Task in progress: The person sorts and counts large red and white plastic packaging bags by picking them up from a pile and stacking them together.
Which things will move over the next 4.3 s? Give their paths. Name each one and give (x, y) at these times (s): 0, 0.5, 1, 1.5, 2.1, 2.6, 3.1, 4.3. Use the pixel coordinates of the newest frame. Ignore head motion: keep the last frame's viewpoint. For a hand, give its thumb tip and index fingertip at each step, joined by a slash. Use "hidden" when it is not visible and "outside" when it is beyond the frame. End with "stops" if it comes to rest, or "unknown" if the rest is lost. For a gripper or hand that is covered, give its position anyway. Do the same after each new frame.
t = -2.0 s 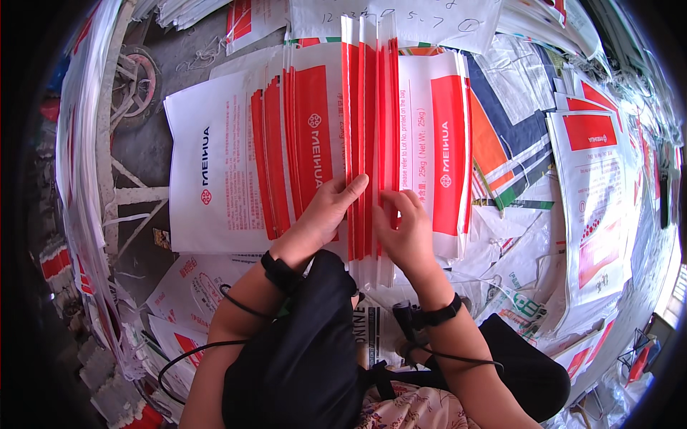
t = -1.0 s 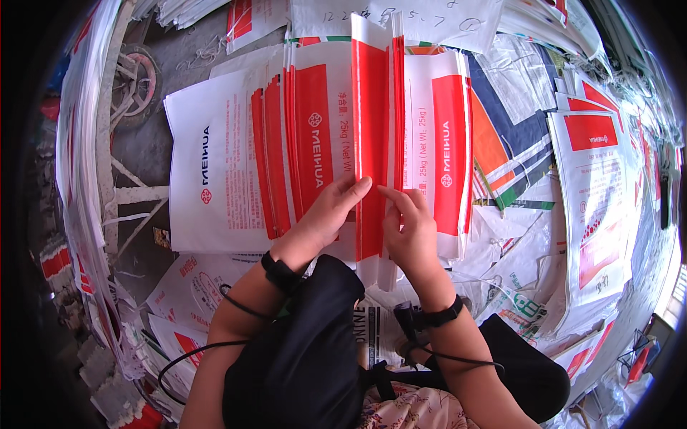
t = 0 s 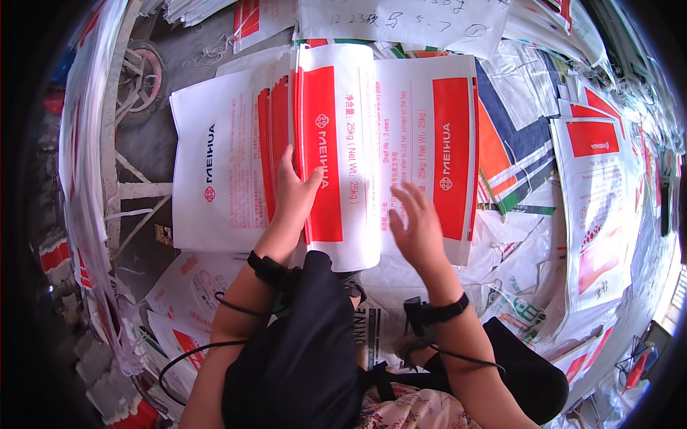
bunch of red and white plastic bags: (335, 156) (371, 152) (370, 154) (365, 155) (364, 153) (362, 153) (423, 152) (436, 159)
bunch of red and white plastic bags: hidden (318, 147) (318, 147) (318, 147) (318, 147) (318, 147) (318, 147) (377, 153)
left hand: (315, 166)/(292, 148) (362, 172)/(368, 165) (366, 181)/(372, 169) (358, 183)/(366, 177) (359, 184)/(367, 177) (358, 179)/(368, 179) (345, 176)/(353, 166) (367, 177)/(373, 174)
right hand: (395, 213)/(401, 188) (365, 216)/(376, 188) (375, 211)/(379, 193) (383, 205)/(381, 194) (384, 210)/(390, 198) (378, 216)/(382, 207) (438, 199)/(447, 193) (373, 216)/(387, 186)

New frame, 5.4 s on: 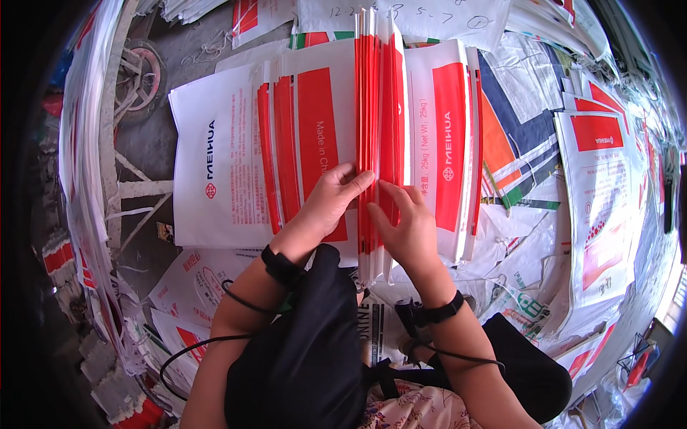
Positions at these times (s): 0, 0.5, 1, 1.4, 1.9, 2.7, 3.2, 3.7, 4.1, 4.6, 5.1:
bunch of red and white plastic bags: (380, 148) (381, 149) (383, 149) (385, 149) (387, 150) (386, 150) (386, 150) (389, 150) (390, 150) (424, 153) (441, 155)
bunch of red and white plastic bags: (322, 148) (322, 148) (322, 148) (322, 148) (322, 148) (322, 148) (322, 148) (322, 148) (322, 148) (322, 148) (335, 155)
left hand: (369, 171)/(376, 169) (372, 170)/(378, 171) (374, 172)/(379, 168) (373, 171)/(378, 169) (373, 171)/(379, 169) (372, 171)/(378, 166) (373, 173)/(380, 166) (372, 171)/(379, 168) (372, 172)/(379, 170) (341, 165)/(339, 150) (302, 160)/(294, 159)
right hand: (381, 207)/(386, 182) (392, 206)/(391, 177) (393, 207)/(393, 179) (393, 205)/(398, 178) (394, 206)/(398, 173) (381, 208)/(386, 178) (389, 209)/(390, 176) (390, 209)/(392, 173) (396, 208)/(396, 173) (433, 196)/(441, 178) (368, 221)/(373, 193)

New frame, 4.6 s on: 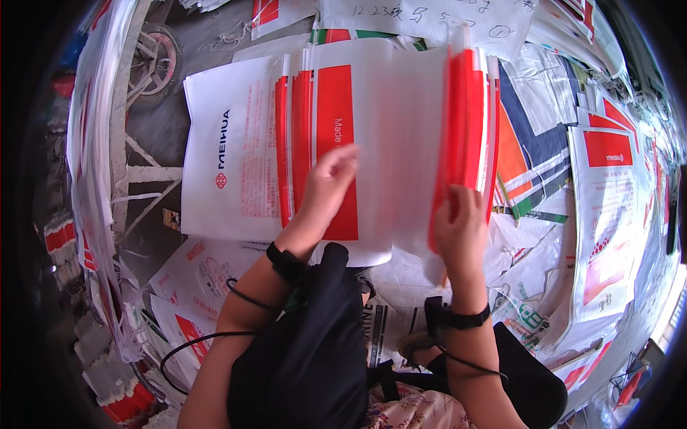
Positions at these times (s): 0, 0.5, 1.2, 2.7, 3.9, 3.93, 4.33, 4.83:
bunch of red and white plastic bags: (445, 159) (466, 163) stops
bunch of red and white plastic bags: (346, 139) (353, 154) (381, 150) (394, 149) (399, 150) stops
left hand: (357, 164)/(356, 149) (317, 157)/(308, 155) (380, 172)/(377, 156) (387, 172)/(387, 164) (387, 171)/(391, 168) stops
right hand: (447, 201)/(456, 184) (380, 222)/(386, 194) (380, 212)/(399, 182) (411, 203)/(418, 178) (409, 207)/(413, 180) (411, 205)/(416, 178) (404, 209)/(406, 182) (407, 209)/(407, 181)

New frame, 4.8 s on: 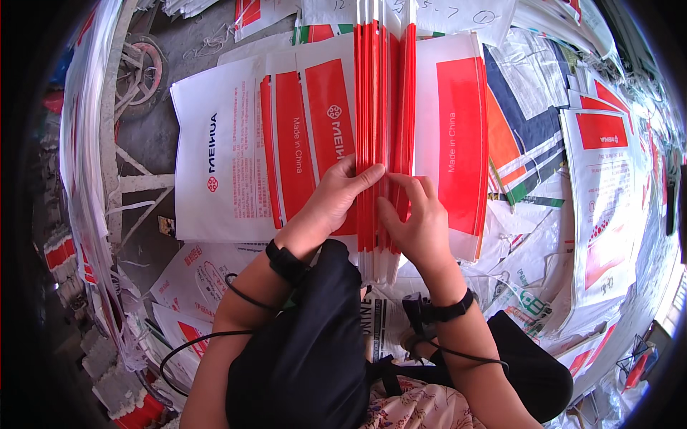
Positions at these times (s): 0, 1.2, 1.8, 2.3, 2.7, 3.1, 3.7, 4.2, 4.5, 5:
bunch of red and white plastic bags: (386, 142) (393, 139) (395, 140) (399, 141) (402, 141) (403, 142) (453, 145) stops
right hand: (399, 201)/(398, 172) (386, 202)/(402, 171) (399, 201)/(402, 166) (404, 199)/(407, 168) (403, 201)/(407, 165) (387, 204)/(399, 169) (405, 198)/(426, 162) (392, 201)/(406, 169) (411, 195)/(408, 169) (409, 192)/(412, 171)

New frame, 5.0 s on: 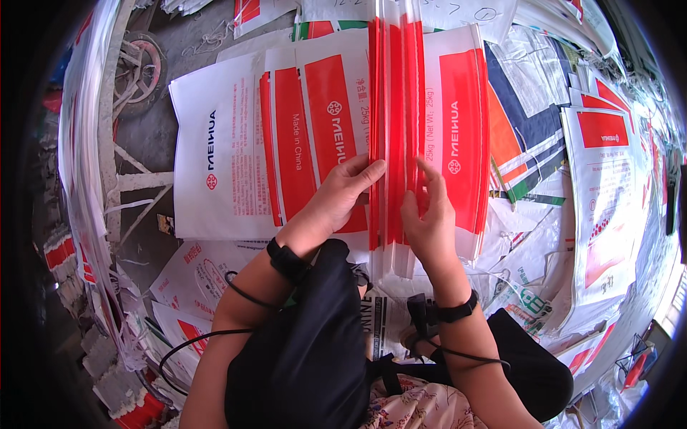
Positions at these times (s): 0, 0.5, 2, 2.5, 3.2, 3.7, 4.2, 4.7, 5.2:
bunch of red and white plastic bags: (395, 142) (397, 143) (352, 161) (357, 132) (431, 135) (441, 139) (441, 139) (441, 139) hidden
bunch of red and white plastic bags: (338, 137) (338, 137) (338, 137) (338, 137) (338, 137) (360, 143) (373, 143) (393, 141) (420, 131)
left hand: (381, 163)/(389, 162) (380, 160)/(393, 160) (389, 157)/(403, 150) (385, 166)/(399, 160) (350, 156)/(353, 143) (340, 150)/(353, 152) (364, 158)/(385, 162) (365, 159)/(380, 159) (328, 156)/(324, 142)
right hand: (409, 189)/(411, 168) (413, 190)/(413, 165) (420, 177)/(421, 152) (394, 195)/(398, 173) (461, 187)/(466, 175) (368, 216)/(380, 179) (384, 201)/(405, 163) (410, 193)/(413, 160) (451, 184)/(458, 182)

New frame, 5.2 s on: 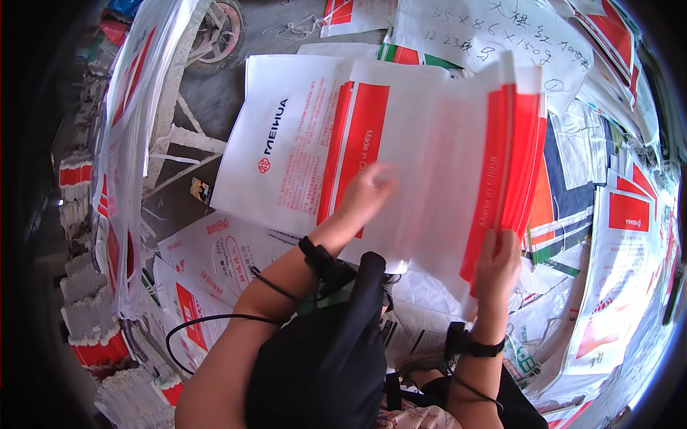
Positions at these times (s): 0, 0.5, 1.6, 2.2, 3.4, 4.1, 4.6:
bunch of red and white plastic bags: (483, 182) (505, 195) stops
bunch of red and white plastic bags: (365, 150) (384, 168) (433, 172) (431, 172) (434, 173) stops
left hand: (389, 179)/(388, 164) (350, 168)/(340, 166) (432, 195)/(434, 189) stops
right hand: (491, 234)/(497, 234) (453, 239)/(461, 219) (430, 240)/(448, 215) (456, 237)/(458, 208) (452, 237)/(458, 210) (441, 237)/(449, 214) (437, 237)/(448, 216)

